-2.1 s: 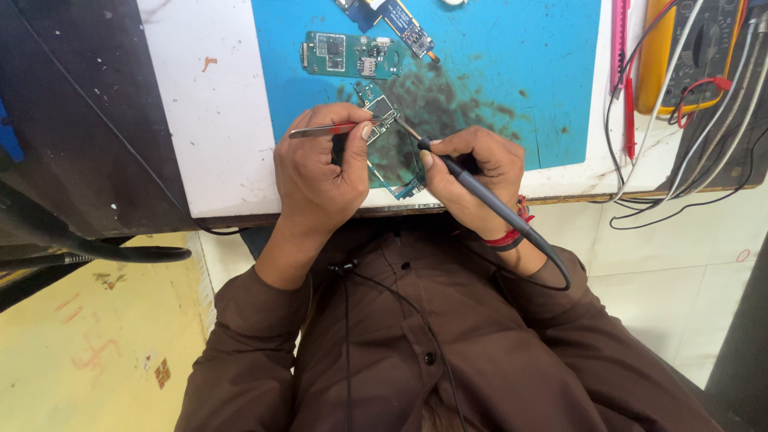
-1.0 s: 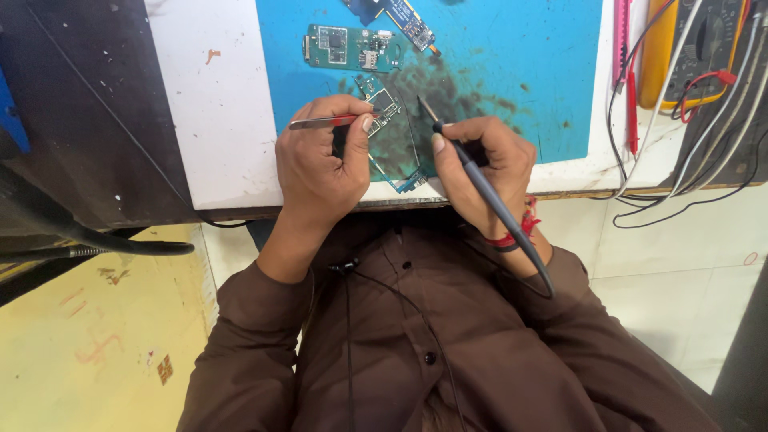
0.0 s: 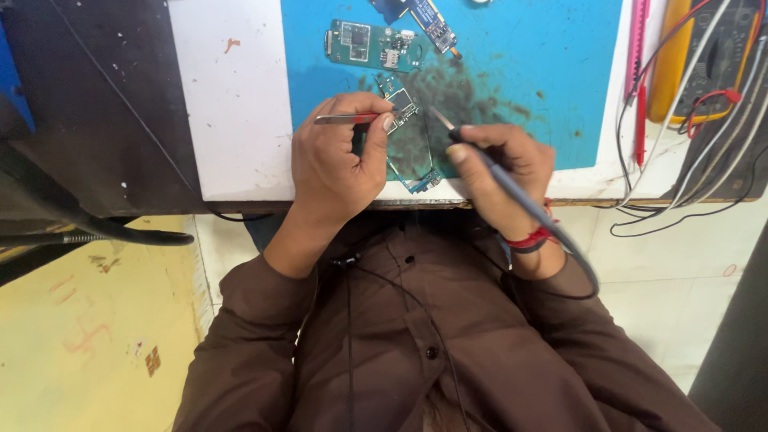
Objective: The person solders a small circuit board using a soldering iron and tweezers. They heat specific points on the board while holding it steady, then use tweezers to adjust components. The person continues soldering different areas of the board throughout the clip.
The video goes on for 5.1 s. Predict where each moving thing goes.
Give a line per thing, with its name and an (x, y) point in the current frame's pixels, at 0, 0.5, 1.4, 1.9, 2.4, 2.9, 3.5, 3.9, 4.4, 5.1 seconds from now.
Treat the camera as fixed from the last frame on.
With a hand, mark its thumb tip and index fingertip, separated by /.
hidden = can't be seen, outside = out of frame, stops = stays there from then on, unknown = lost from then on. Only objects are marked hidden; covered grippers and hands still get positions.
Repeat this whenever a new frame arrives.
grey soldering iron: (503, 179) (476, 185) stops
right hand: (458, 149)/(469, 136) (437, 152)/(449, 147) (437, 150)/(450, 145) (438, 150)/(452, 145) (439, 151)/(452, 146) (438, 151)/(452, 145) (439, 150)/(453, 145) (440, 152)/(452, 145) stops

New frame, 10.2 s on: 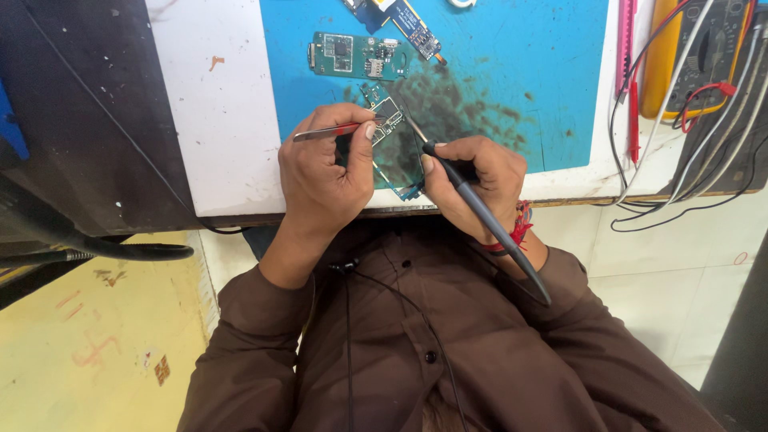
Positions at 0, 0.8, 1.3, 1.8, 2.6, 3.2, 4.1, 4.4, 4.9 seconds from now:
right hand: (426, 156)/(442, 151) (425, 157)/(438, 150) (425, 157)/(438, 149) (425, 157)/(438, 150) (419, 159)/(434, 148) (418, 161)/(433, 150) (415, 165)/(430, 153) stops

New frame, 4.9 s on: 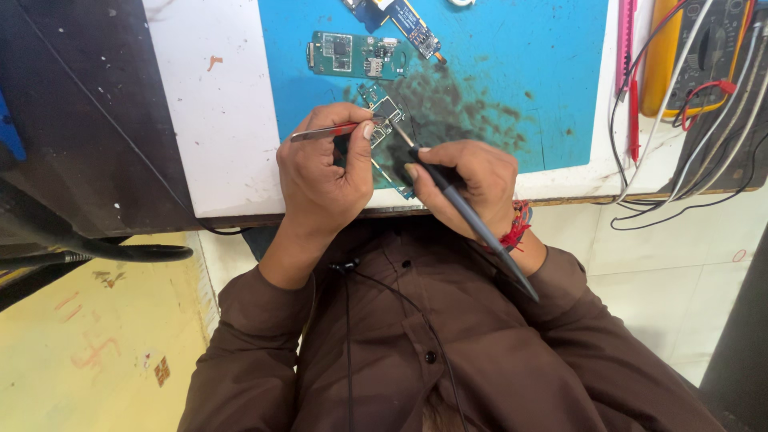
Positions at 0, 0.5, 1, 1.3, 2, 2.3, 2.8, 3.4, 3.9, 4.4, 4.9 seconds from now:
right hand: (413, 167)/(430, 154) (412, 169)/(428, 156) (417, 167)/(432, 158) (416, 167)/(431, 158) (421, 160)/(435, 152) (415, 169)/(431, 158) (419, 163)/(434, 155) (418, 163)/(433, 154) (419, 161)/(435, 151) (415, 168)/(433, 158) (428, 152)/(443, 144)

